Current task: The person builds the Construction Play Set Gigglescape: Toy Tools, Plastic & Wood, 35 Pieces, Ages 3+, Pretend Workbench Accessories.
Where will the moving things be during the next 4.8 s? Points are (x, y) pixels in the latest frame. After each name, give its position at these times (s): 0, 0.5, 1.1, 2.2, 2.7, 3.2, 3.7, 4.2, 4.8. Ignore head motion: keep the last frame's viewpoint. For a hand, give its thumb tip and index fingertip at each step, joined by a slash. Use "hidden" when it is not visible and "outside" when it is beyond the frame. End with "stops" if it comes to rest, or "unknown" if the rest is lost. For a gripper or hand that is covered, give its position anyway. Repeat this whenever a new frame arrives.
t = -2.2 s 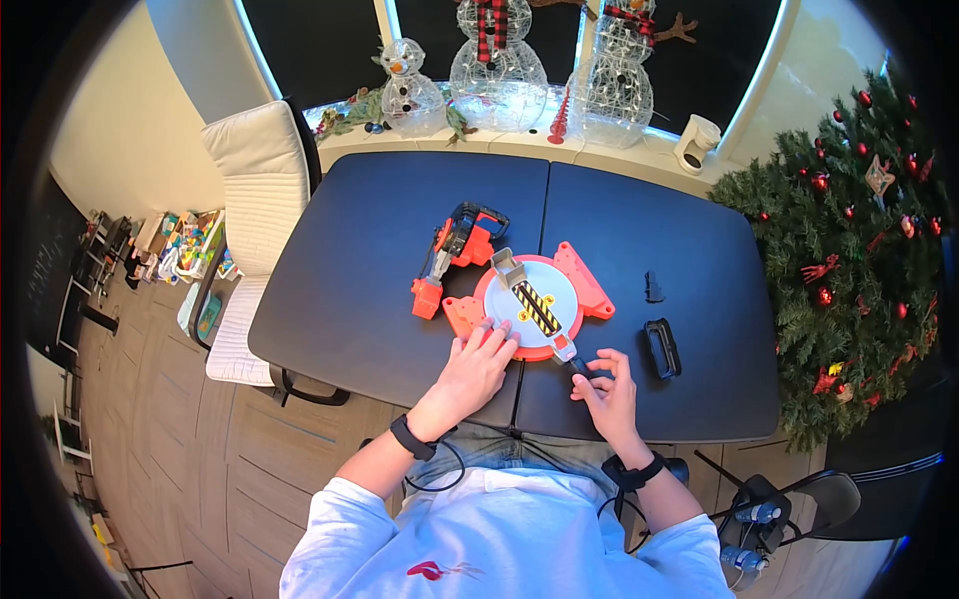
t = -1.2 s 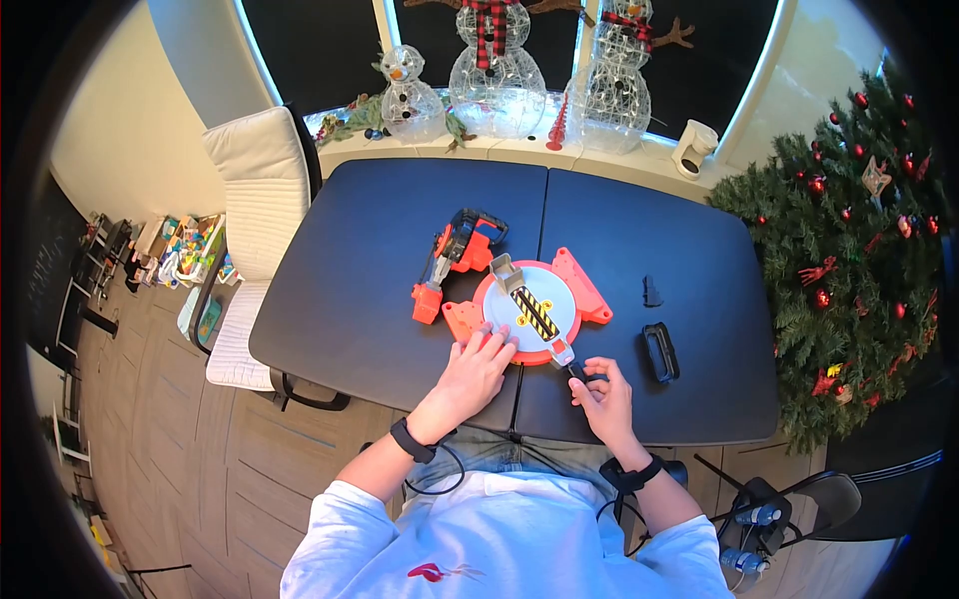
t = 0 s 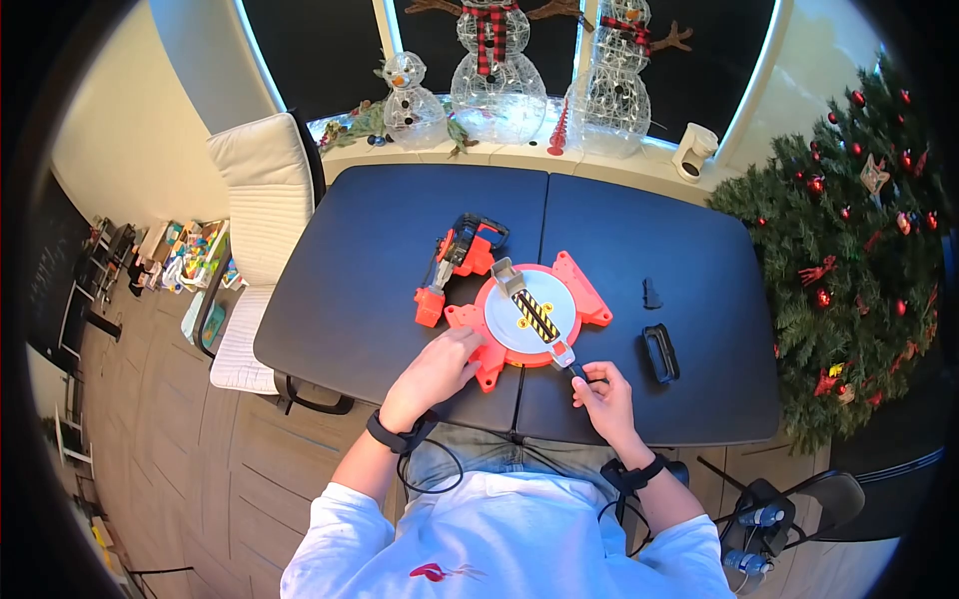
small black plastic fence piece: (652, 294) (652, 294) (652, 294) (652, 294) (643, 284) (647, 278) (578, 325) (526, 380) (509, 382)
left hand: (476, 364)/(481, 343) (476, 364)/(483, 348) (501, 381)/(511, 357) (497, 385)/(500, 360) (497, 385)/(498, 361) (497, 386)/(498, 359) (498, 389)/(499, 361) (505, 383)/(522, 363) (514, 403)/(527, 372)
right hand: (574, 380)/(582, 370) (573, 383)/(582, 375) (564, 391)/(585, 382) (631, 327)/(640, 321) (643, 293)/(656, 288) (642, 292)/(654, 278) (590, 340)/(585, 321) (546, 380)/(537, 369) (536, 381)/(538, 364)

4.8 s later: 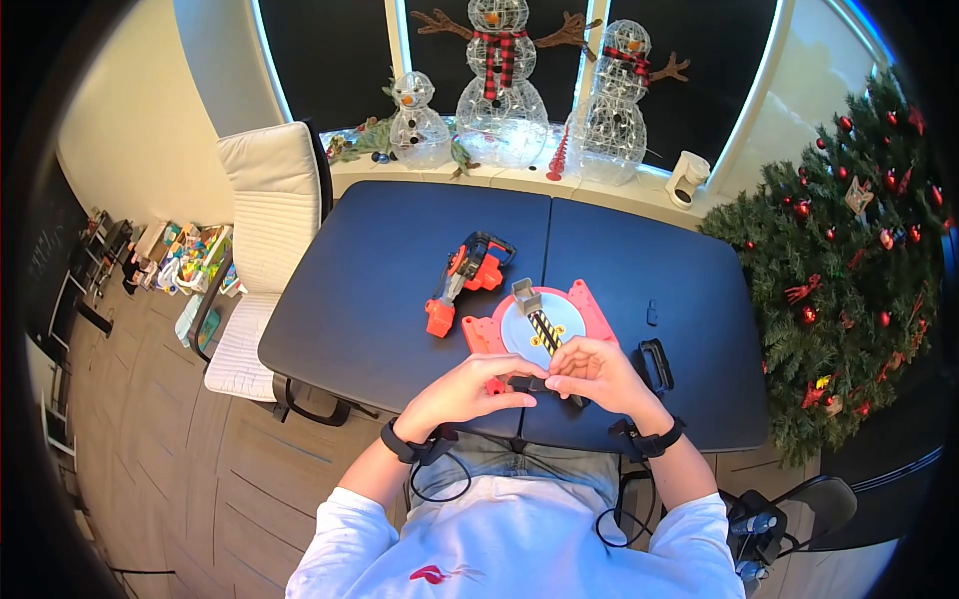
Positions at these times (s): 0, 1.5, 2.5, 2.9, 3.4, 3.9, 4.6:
small black plastic fence piece: (527, 385) (584, 286) (623, 326) stops
small black plastic fence piece: (652, 313) hidden hidden (645, 308) (613, 300) (551, 364) (499, 315)
left hand: (531, 405)/(543, 376) (504, 398)/(510, 375) (510, 396)/(511, 371) (510, 398)/(510, 372) (530, 393)/(533, 362) (533, 379)/(533, 362) (485, 319)/(488, 314)
right hand: (551, 385)/(553, 369) (598, 289)/(595, 280) (640, 315)/(644, 311) (642, 317)/(657, 310) (610, 310)/(620, 307) (552, 382)/(555, 366) (591, 377)/(593, 368)

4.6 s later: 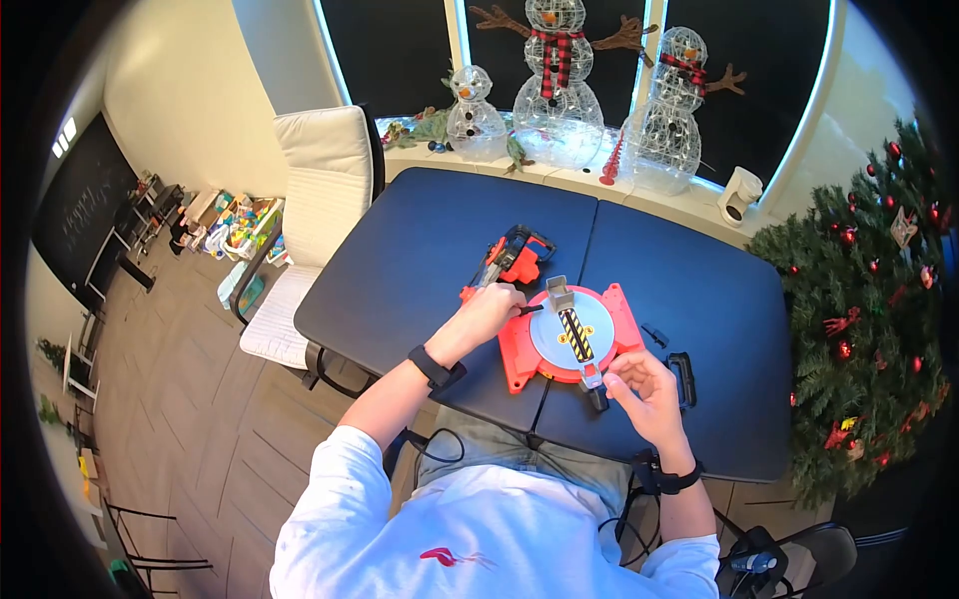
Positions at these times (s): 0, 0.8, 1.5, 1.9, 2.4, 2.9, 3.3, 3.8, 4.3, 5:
small black plastic fence piece: (655, 335) (655, 335) (650, 319) (612, 293) (608, 286) (609, 288) (602, 298) stops
left hand: (515, 310)/(519, 306) (527, 354)/(534, 331) (526, 370)/(532, 364) (527, 370)/(531, 364) (526, 371)/(532, 364) (527, 370)/(533, 363) (527, 370)/(532, 363) (527, 371)/(532, 363) (526, 371)/(532, 363) (525, 388)/(534, 364)
right hand: (608, 379)/(610, 370) (667, 334)/(671, 324) (653, 331)/(659, 317) (625, 297)/(616, 286) (627, 290)/(618, 281) (628, 291)/(620, 286) (618, 293)/(611, 289) (618, 293)/(611, 289) (616, 293)/(612, 291) (592, 402)/(613, 407)

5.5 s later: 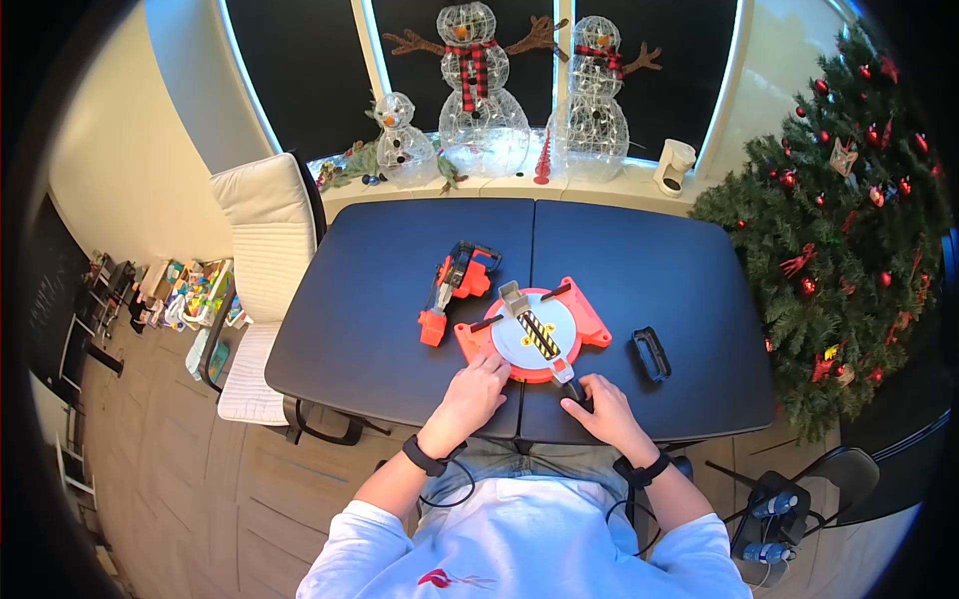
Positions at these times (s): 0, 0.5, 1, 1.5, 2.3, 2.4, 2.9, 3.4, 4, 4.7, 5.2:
orange and black toy saw head: (457, 283) (457, 283) (457, 283) (457, 283) (457, 283) (457, 283) (457, 283) (458, 279) (460, 276) (448, 233) (484, 226)
left hand: (501, 399)/(505, 371) (503, 399)/(505, 369) (504, 398)/(505, 370) (503, 398)/(507, 369) (502, 396)/(507, 368) (502, 396)/(506, 368) (504, 397)/(505, 371) (446, 301)/(433, 283) (455, 300)/(439, 286) (463, 254)/(459, 246) (500, 249)/(493, 251)

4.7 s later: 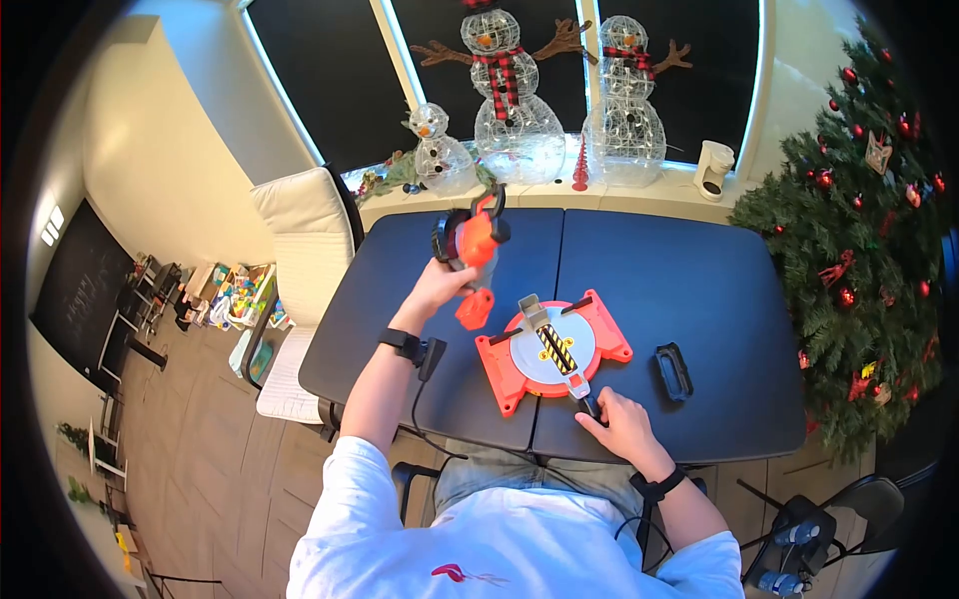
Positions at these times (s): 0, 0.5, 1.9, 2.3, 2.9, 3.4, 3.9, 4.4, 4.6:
orange and black toy saw head: (470, 246) (507, 239) (535, 253) (511, 247) (476, 255) (472, 250) (511, 239) (500, 242) (504, 241)
left hand: (480, 268)/(478, 260) (519, 262)/(513, 264) (530, 277)/(513, 264) (517, 275)/(494, 249) (492, 279)/(497, 274) (494, 275)/(461, 258) (536, 269)/(494, 244) (523, 274)/(479, 248) (526, 276)/(483, 248)

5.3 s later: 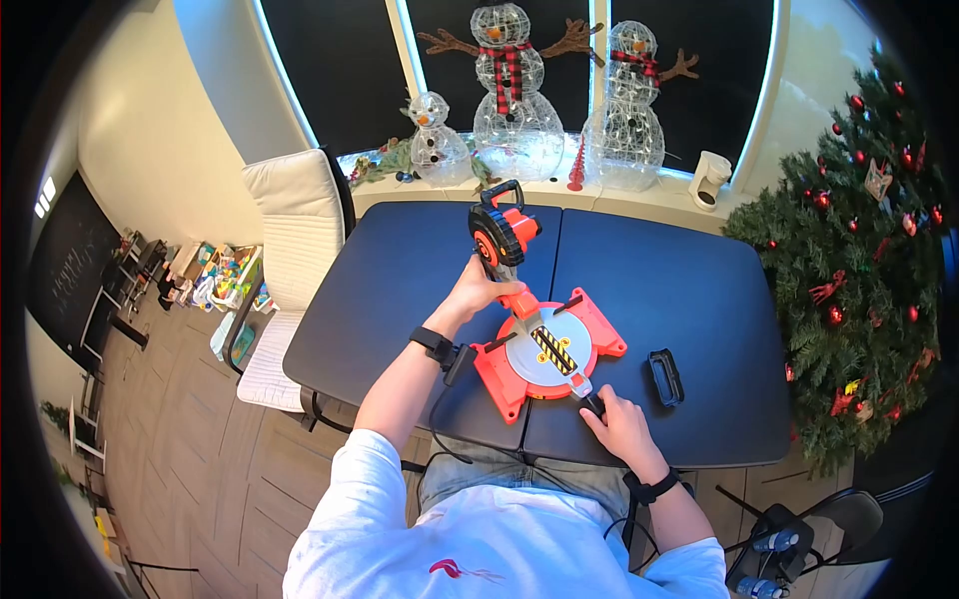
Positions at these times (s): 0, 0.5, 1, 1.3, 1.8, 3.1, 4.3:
orange and black toy saw head: (501, 238) (500, 238) (511, 241) (512, 244) (529, 256) stops
left hand: (522, 286)/(506, 260) (519, 287)/(496, 260) (521, 289)/(493, 246) (520, 290)/(497, 251) (525, 294)/(504, 252) (524, 293)/(501, 252) (523, 292)/(496, 254)

